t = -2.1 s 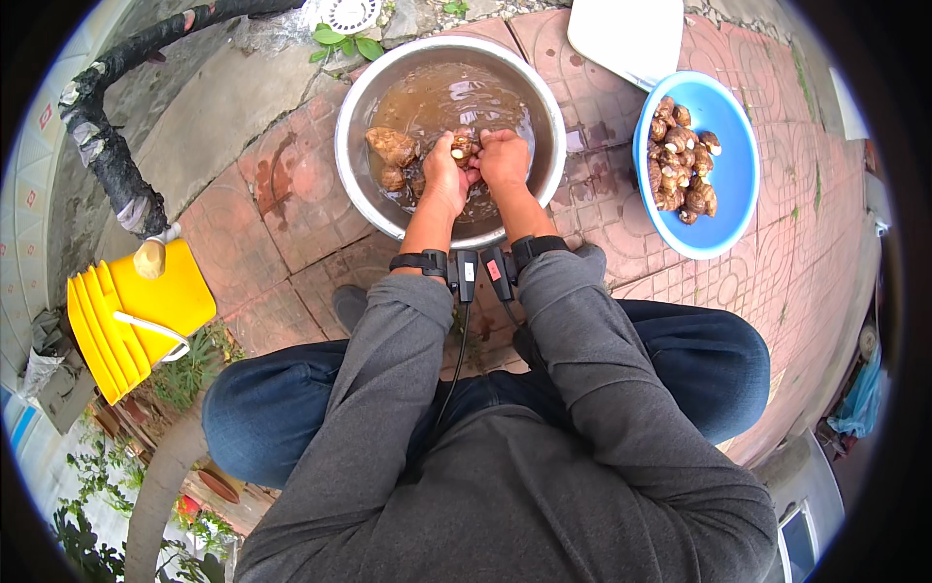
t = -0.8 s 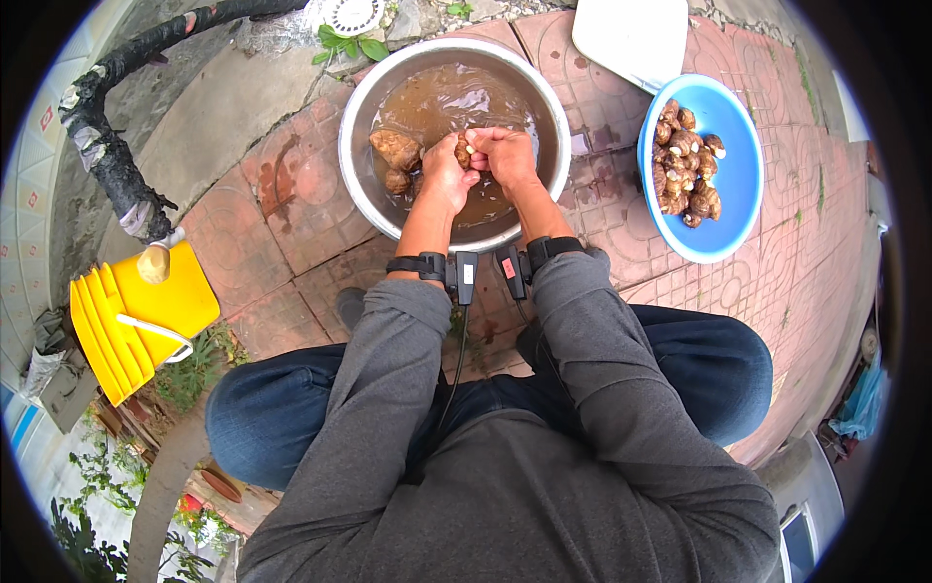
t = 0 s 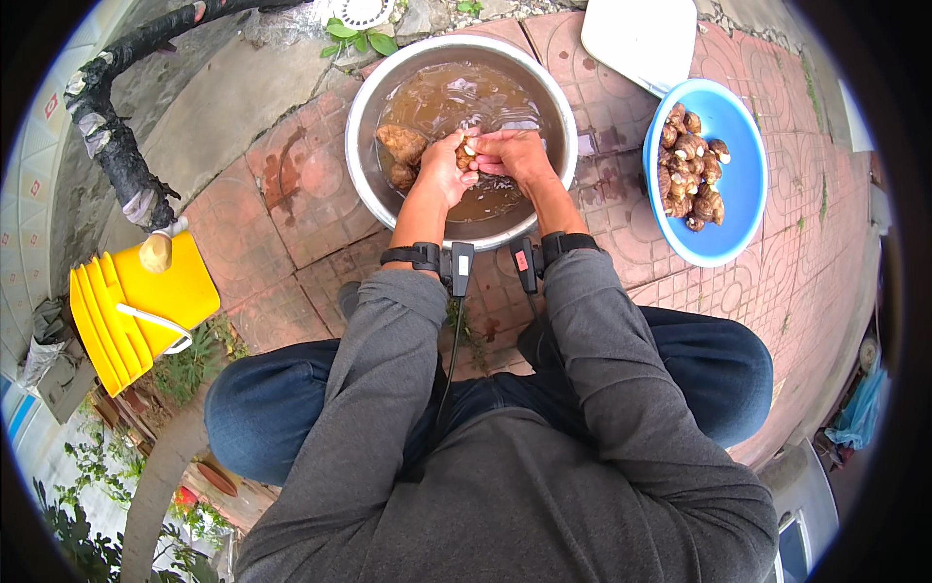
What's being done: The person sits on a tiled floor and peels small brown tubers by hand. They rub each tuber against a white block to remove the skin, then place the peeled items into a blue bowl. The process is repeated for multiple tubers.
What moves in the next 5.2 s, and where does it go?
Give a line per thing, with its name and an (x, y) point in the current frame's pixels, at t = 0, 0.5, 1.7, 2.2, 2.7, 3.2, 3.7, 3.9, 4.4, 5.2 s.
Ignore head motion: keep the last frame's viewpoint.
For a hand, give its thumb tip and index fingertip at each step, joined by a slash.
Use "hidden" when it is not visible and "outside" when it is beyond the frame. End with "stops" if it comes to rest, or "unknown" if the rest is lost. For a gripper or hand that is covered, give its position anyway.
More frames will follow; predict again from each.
small brown tuber with white spots: (466, 153) (468, 156) (475, 153) (486, 137) (483, 137) (557, 97) hidden hidden hidden hidden
round ridged brown tuber: (402, 175) (402, 175) (402, 175) (402, 175) (402, 175) (402, 175) (402, 175) (427, 176) (491, 177) (466, 154)
left hand: (456, 131)/(477, 132) (460, 134)/(479, 135) (464, 133)/(480, 135) (466, 132)/(476, 127) (461, 143)/(465, 129) (417, 126)/(423, 115) (392, 145)/(393, 145) (405, 168)/(414, 179) (484, 150)/(492, 164) (450, 140)/(470, 157)
right hand: (474, 141)/(477, 144) (474, 145)/(478, 147) (486, 142)/(479, 138) (494, 123)/(485, 128) (474, 156)/(484, 131) (556, 86)/(554, 90) (485, 129)/(484, 121) (432, 194)/(436, 168) (495, 133)/(483, 161) (483, 137)/(487, 145)

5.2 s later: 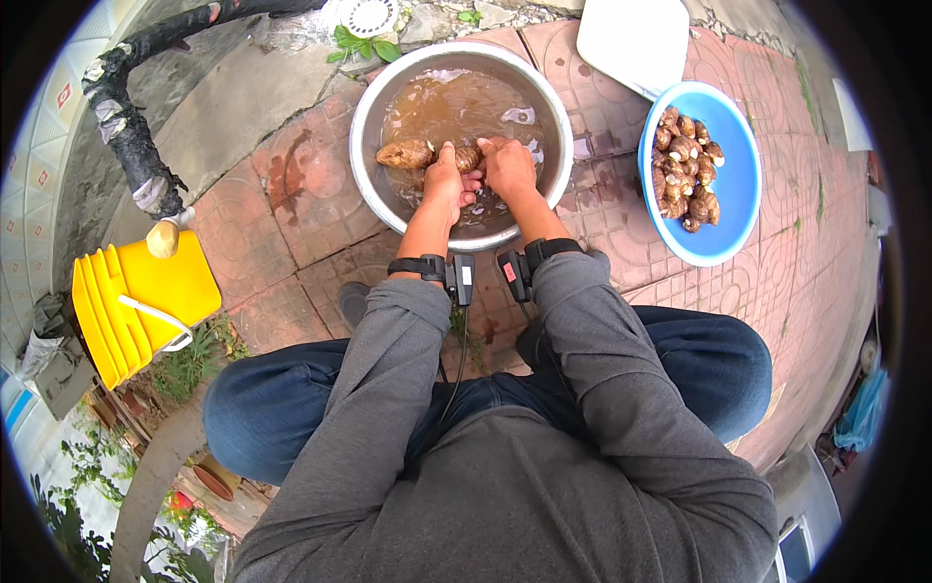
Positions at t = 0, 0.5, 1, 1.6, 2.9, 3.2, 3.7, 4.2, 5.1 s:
left hand: (450, 145)/(470, 161) (456, 141)/(475, 159) (456, 126)/(479, 153) (462, 139)/(478, 157) (468, 128)/(475, 159) (445, 133)/(467, 157) (459, 132)/(481, 157) (471, 152)/(479, 155) (443, 130)/(469, 157)
right hand: (483, 141)/(486, 150) (469, 140)/(458, 138) (476, 137)/(463, 132) (474, 133)/(465, 132) (475, 128)/(468, 126) (471, 138)/(462, 129) (479, 131)/(463, 127) (477, 139)/(482, 132) (472, 132)/(461, 132)

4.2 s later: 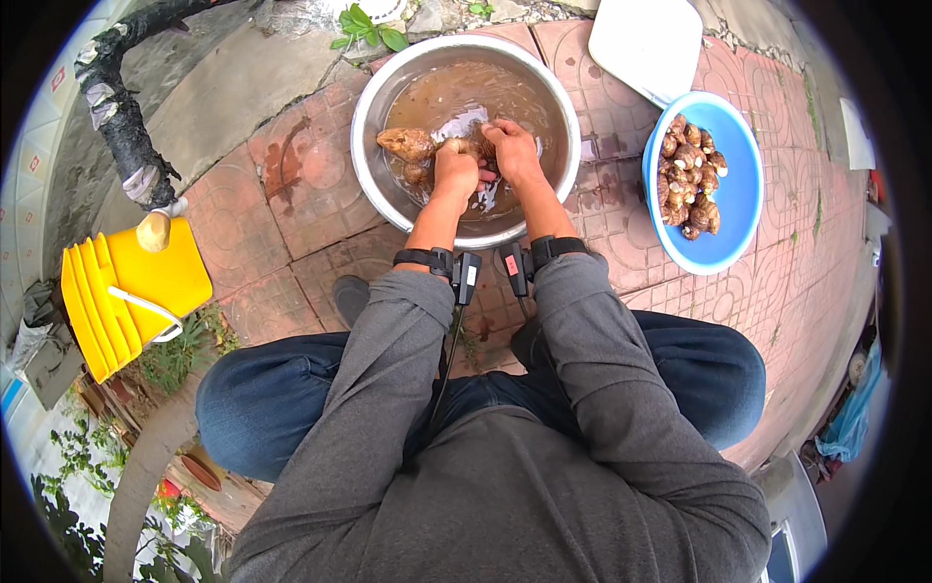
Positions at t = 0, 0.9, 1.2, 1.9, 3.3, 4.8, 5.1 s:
left hand: (474, 147)/(482, 151) (447, 123)/(473, 152) (462, 121)/(489, 148) (461, 125)/(489, 137) (491, 146)/(486, 148) (455, 128)/(474, 150) (448, 136)/(470, 164)
right hand: (481, 134)/(486, 127) (477, 127)/(465, 126) (482, 118)/(466, 123) (482, 117)/(471, 124) (496, 121)/(492, 120) (481, 140)/(478, 130) (472, 154)/(475, 132)

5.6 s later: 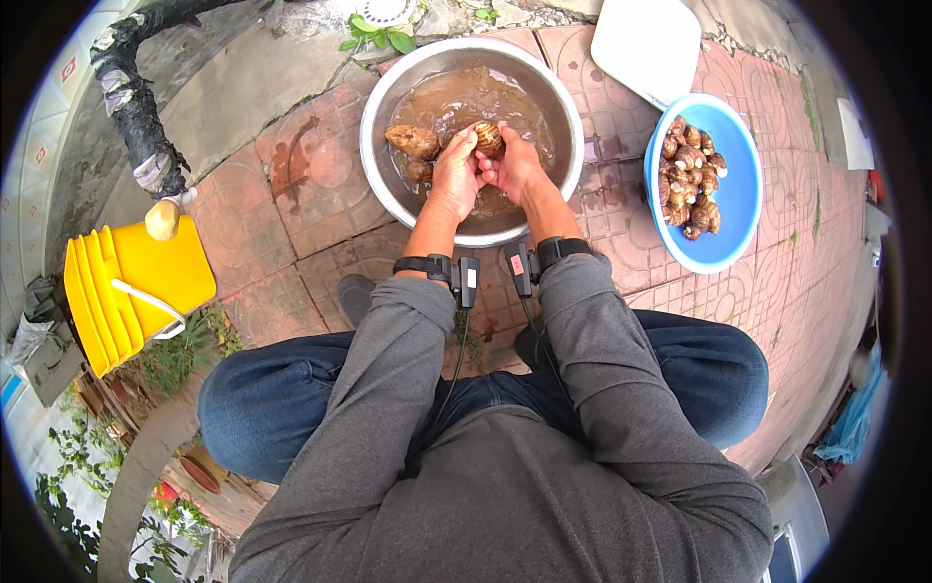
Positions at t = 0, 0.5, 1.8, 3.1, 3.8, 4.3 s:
round ridged brown tuber: (488, 138) (479, 142) (472, 140) (468, 155) (460, 162) (480, 154)
left hand: (465, 132)/(480, 129) (454, 119)/(483, 128) (446, 131)/(476, 131) (454, 131)/(476, 145) (443, 136)/(469, 152) (467, 129)/(496, 151)
right hand: (496, 128)/(481, 139) (491, 131)/(476, 138) (488, 130)/(472, 131) (469, 129)/(470, 149) (491, 139)/(489, 139) (484, 130)/(469, 136)

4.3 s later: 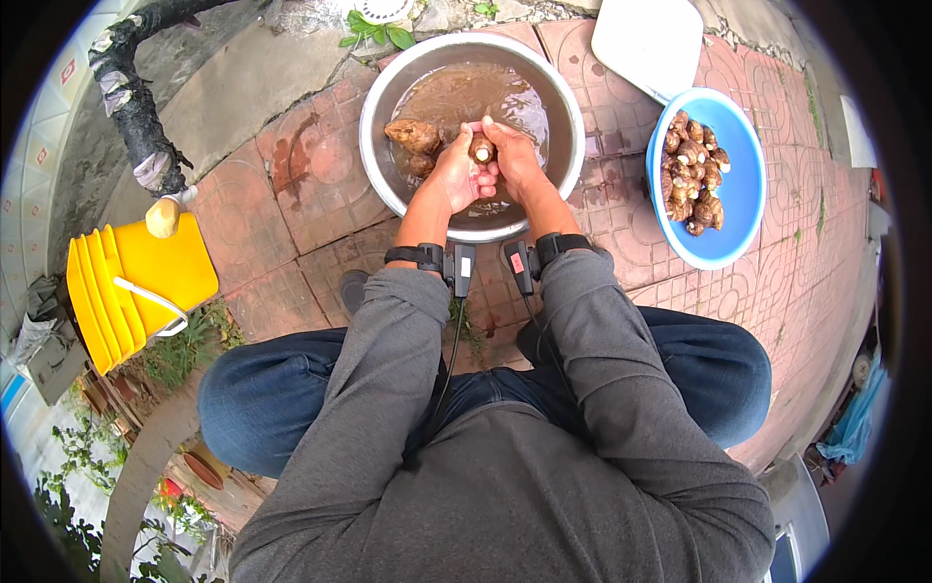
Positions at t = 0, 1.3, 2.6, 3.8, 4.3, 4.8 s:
round ridged brown tuber: (481, 149) (494, 108) hidden hidden hidden hidden
large tapered brown tuber: (412, 136) (412, 136) (453, 155) (421, 149) stops
small round brown tuber: (419, 165) hidden hidden (502, 149) (492, 151) (488, 152)
left hand: (467, 124)/(496, 145) (470, 121)/(467, 130) (456, 134)/(462, 151) (472, 133)/(465, 137) (474, 134)/(496, 144) (463, 120)/(483, 149)
right hand: (485, 124)/(470, 130) (502, 100)/(507, 104) (466, 129)/(470, 141) (509, 124)/(500, 134) (498, 133)/(491, 139) (485, 135)/(482, 134)

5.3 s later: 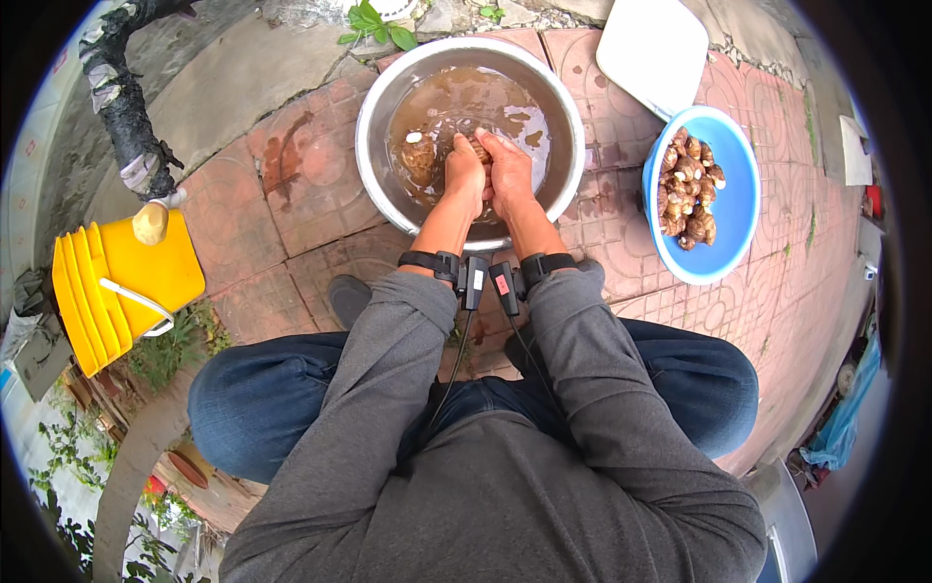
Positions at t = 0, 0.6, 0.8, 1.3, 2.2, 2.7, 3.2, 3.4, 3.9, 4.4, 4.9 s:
right hand: (482, 136)/(476, 139) (480, 135)/(471, 136) (481, 139)/(468, 131) (473, 133)/(473, 139) (478, 145)/(467, 143) (481, 149)/(471, 142) (471, 163)/(473, 138) (481, 156)/(488, 130) (469, 146)/(467, 131) (483, 132)/(473, 121) (469, 151)/(458, 141)

